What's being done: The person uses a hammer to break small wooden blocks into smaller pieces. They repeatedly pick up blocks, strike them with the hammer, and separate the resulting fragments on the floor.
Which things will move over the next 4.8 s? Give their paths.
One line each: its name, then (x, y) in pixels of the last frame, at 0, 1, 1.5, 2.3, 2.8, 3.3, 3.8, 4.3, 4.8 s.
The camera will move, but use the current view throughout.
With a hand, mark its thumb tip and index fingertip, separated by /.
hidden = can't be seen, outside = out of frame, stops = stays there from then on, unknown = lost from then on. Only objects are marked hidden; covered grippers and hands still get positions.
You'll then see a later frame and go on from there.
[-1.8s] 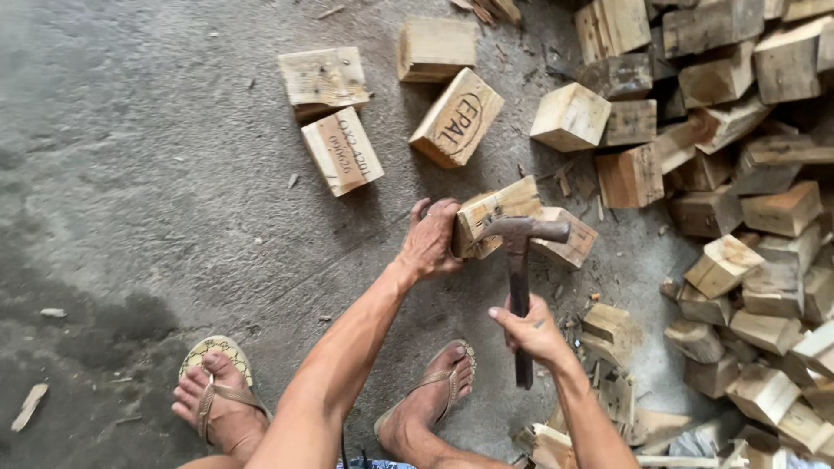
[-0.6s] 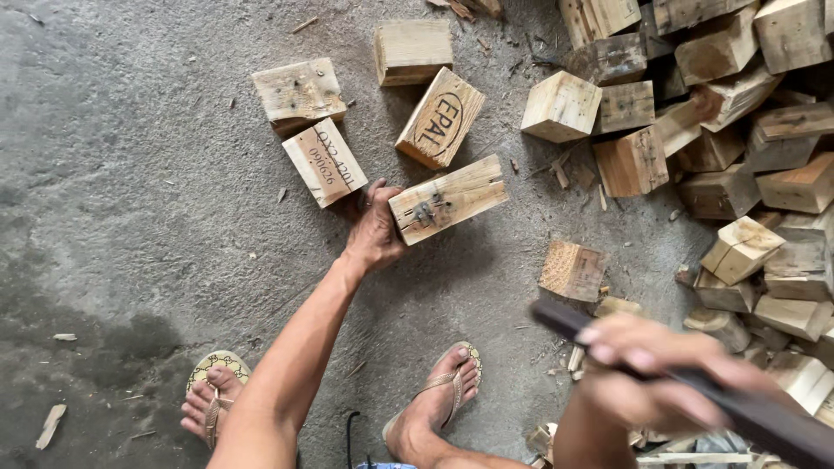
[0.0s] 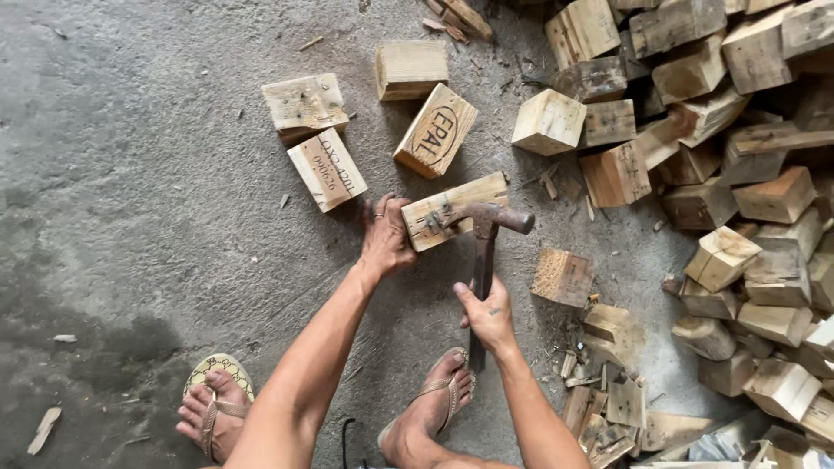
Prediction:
claw hammer: (485, 250) (497, 258) (506, 252) (670, 322) (491, 259) (488, 248) (584, 345) (471, 235) (687, 319)
wooden block with nailed board remnant: (452, 212) (466, 222) (466, 219) (443, 204) (447, 201) (452, 194) stops
left hand: (418, 244)/(413, 190) (426, 245)/(426, 198) (441, 256)/(425, 204) (422, 228)/(404, 188) (422, 230)/(409, 176) (427, 230)/(407, 172) (421, 227)/(409, 172) (427, 231)/(416, 175) (431, 233)/(414, 176)
right hand: (458, 286)/(470, 292) (475, 299)/(485, 303) (487, 290)/(499, 293) (603, 362)/(546, 322) (467, 292)/(475, 293) (462, 264)/(470, 272) (489, 302)/(491, 300) (464, 268)/(481, 280) (557, 307)/(558, 298)

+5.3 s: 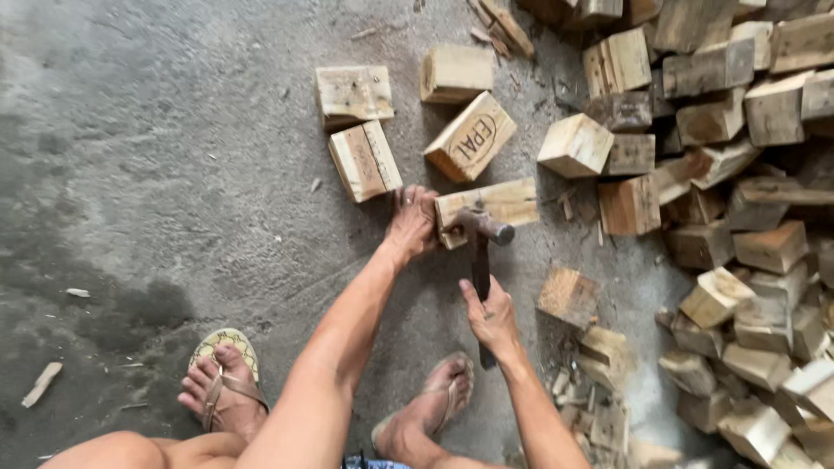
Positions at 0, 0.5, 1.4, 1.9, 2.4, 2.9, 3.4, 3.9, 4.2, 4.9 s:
claw hammer: (480, 258) (545, 351) (536, 269) (493, 305) (518, 297) (505, 293) (533, 285) (545, 281) (566, 319) (561, 322)
wooden block with nailed board remnant: (482, 211) (487, 219) (485, 218) (486, 216) (472, 210) (477, 219) (473, 228) (471, 225) (473, 235) (459, 233)
left hand: (447, 229)/(444, 180) (443, 243)/(449, 184) (453, 241)/(446, 180) (446, 236)/(443, 184) (452, 253)/(422, 206) (440, 254)/(427, 203) (439, 265)/(432, 203) (445, 304)/(431, 249) (443, 249)/(485, 235) (422, 242)/(430, 209)
right hand: (466, 283)/(474, 288) (546, 378)/(562, 386) (506, 305)/(504, 319) (475, 331)/(482, 346) (492, 322)/(485, 337) (488, 319)/(479, 335) (492, 320)/(485, 321) (515, 305)/(502, 318) (539, 334)/(521, 346) (526, 338)/(505, 352)

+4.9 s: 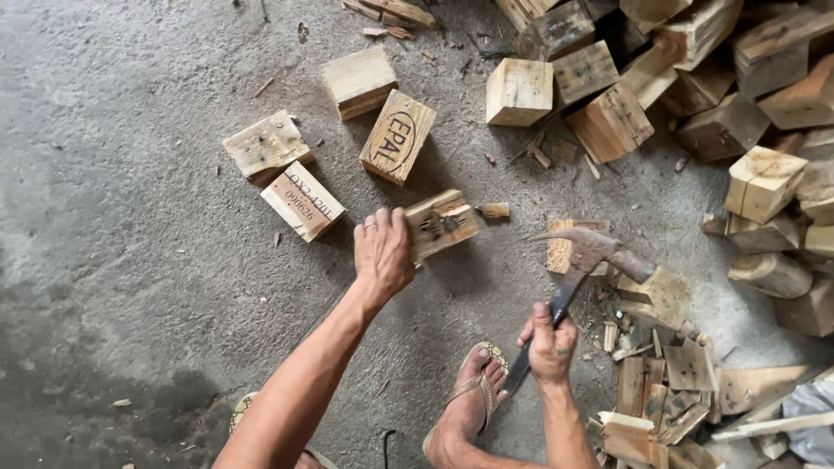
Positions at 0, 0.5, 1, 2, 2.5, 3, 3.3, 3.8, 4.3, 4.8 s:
claw hammer: (576, 276) (500, 233) (703, 319) (496, 233) (510, 213) (671, 334) (492, 243) (512, 256) (753, 292) (508, 228)
wooden block with nailed board remnant: (435, 225) (433, 213) (437, 205) (440, 203) (452, 208) (446, 203) stops
left hand: (405, 248)/(398, 214) (403, 255)/(388, 210) (402, 246)/(393, 204) (408, 244)/(400, 199) (409, 239)/(411, 193) (411, 239)/(405, 200) (424, 246)/(407, 198) (440, 262)/(403, 182) (405, 227)/(411, 189) (399, 228)/(411, 187)
right hand: (542, 306)/(530, 327) (486, 262)/(495, 277) (796, 395)/(740, 316) (477, 252)/(488, 257) (529, 251)/(552, 264) (715, 384)/(719, 325) (477, 271)/(489, 279) (511, 284)/(531, 296) (659, 306)/(646, 279) (496, 254)/(505, 264)

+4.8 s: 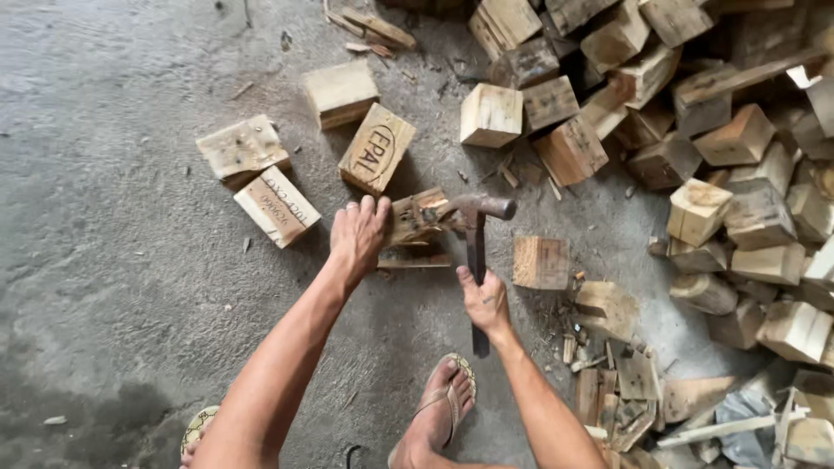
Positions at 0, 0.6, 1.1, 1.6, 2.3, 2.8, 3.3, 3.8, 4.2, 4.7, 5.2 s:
claw hammer: (476, 245) (588, 247) (460, 244) (697, 333) (489, 240) (482, 251) (704, 311) (462, 250) (480, 243) (466, 267) (613, 238)
wooden block with nailed board remnant: (416, 218) (416, 217) (415, 214) (409, 224) (420, 226) (424, 226) (411, 228) (411, 228) (417, 232) (421, 236) (414, 225)
left hand: (370, 241)/(384, 201) (366, 244)/(379, 200) (372, 243)/(378, 207) (361, 247)/(358, 223) (369, 250)/(374, 215) (378, 261)/(386, 215) (366, 256)/(374, 216) (369, 249)/(375, 212) (379, 251)/(379, 225) (378, 248)/(375, 229) (373, 243)/(370, 221)
right hand: (464, 269)/(471, 280) (534, 295)/(517, 295) (444, 271)/(455, 284) (720, 322)/(681, 331) (481, 273)/(475, 285) (486, 255)/(487, 265) (685, 321)/(642, 297) (451, 274)/(455, 292) (465, 267)/(477, 290) (449, 274)/(444, 298) (566, 290)/(544, 294)

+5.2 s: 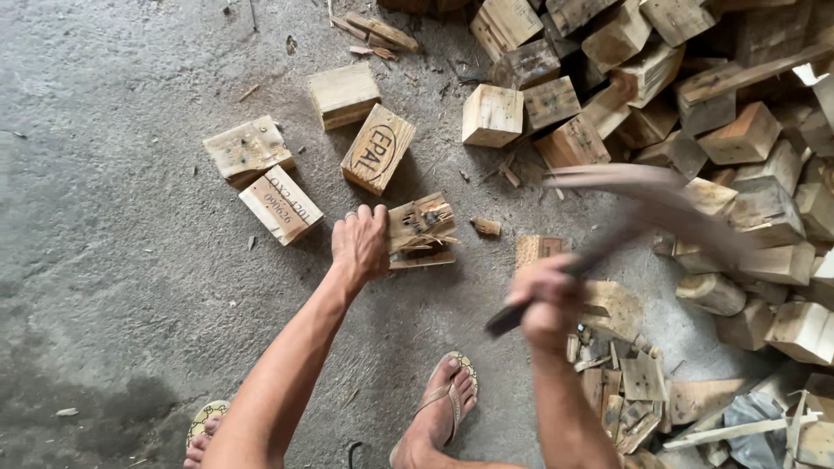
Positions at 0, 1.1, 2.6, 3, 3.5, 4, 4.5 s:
claw hammer: (612, 234) (481, 280) (572, 417) (588, 315) (464, 281) (636, 299) (676, 295)
wooden block with nailed board remnant: (417, 225) (438, 245) (457, 281) (412, 256) (394, 248) (413, 223) (412, 221)
left hand: (376, 243)/(374, 222) (399, 259)/(397, 232) (427, 274)/(425, 259) (381, 276)/(377, 246) (381, 288)/(355, 250) (372, 259)/(366, 231) (370, 250)/(366, 222)
right hand: (565, 287)/(543, 292) (481, 308)/(462, 320) (610, 408)/(592, 436) (576, 355)/(552, 356) (457, 322)/(451, 325) (518, 304)/(511, 284) (610, 308)/(592, 292)

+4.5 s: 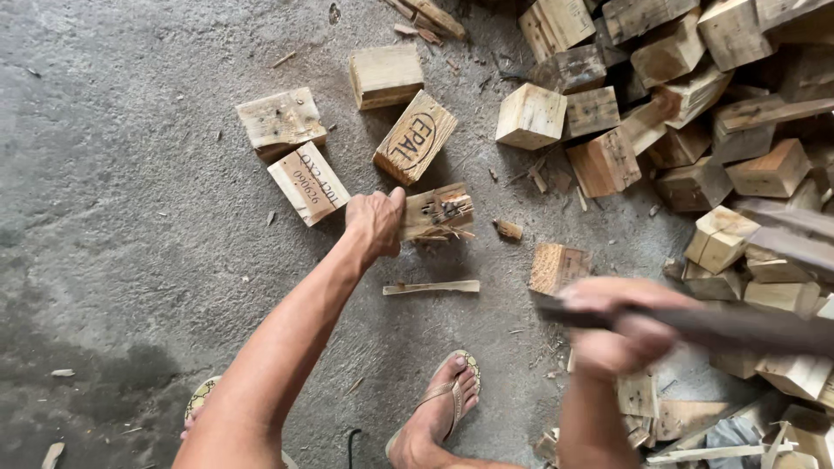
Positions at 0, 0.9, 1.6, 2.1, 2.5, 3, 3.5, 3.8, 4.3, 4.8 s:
claw hammer: (717, 328) (725, 351) (479, 241) (709, 360) (471, 246) (723, 394) (487, 248) (591, 250) (487, 247) (744, 369)
wooden block with nailed board remnant: (433, 214) (434, 216) (435, 212) (443, 212) (447, 223) (454, 217) (447, 219) (453, 219) (448, 213) (457, 219)
left hand: (386, 237)/(386, 209) (387, 244)/(387, 210) (396, 245)/(395, 209) (404, 250)/(397, 210) (415, 258)/(404, 214) (423, 252)/(412, 219) (418, 246)/(411, 215) (418, 251)/(412, 220) (423, 254)/(414, 218) (420, 261)/(415, 219)
right hand: (644, 332)/(627, 313) (744, 396)/(725, 348) (468, 277)/(470, 287) (662, 354)/(648, 328) (459, 287)/(463, 292) (704, 392)/(671, 348) (481, 286)/(483, 304) (561, 302)/(547, 311) (472, 286)/(476, 295) (775, 394)/(737, 355)

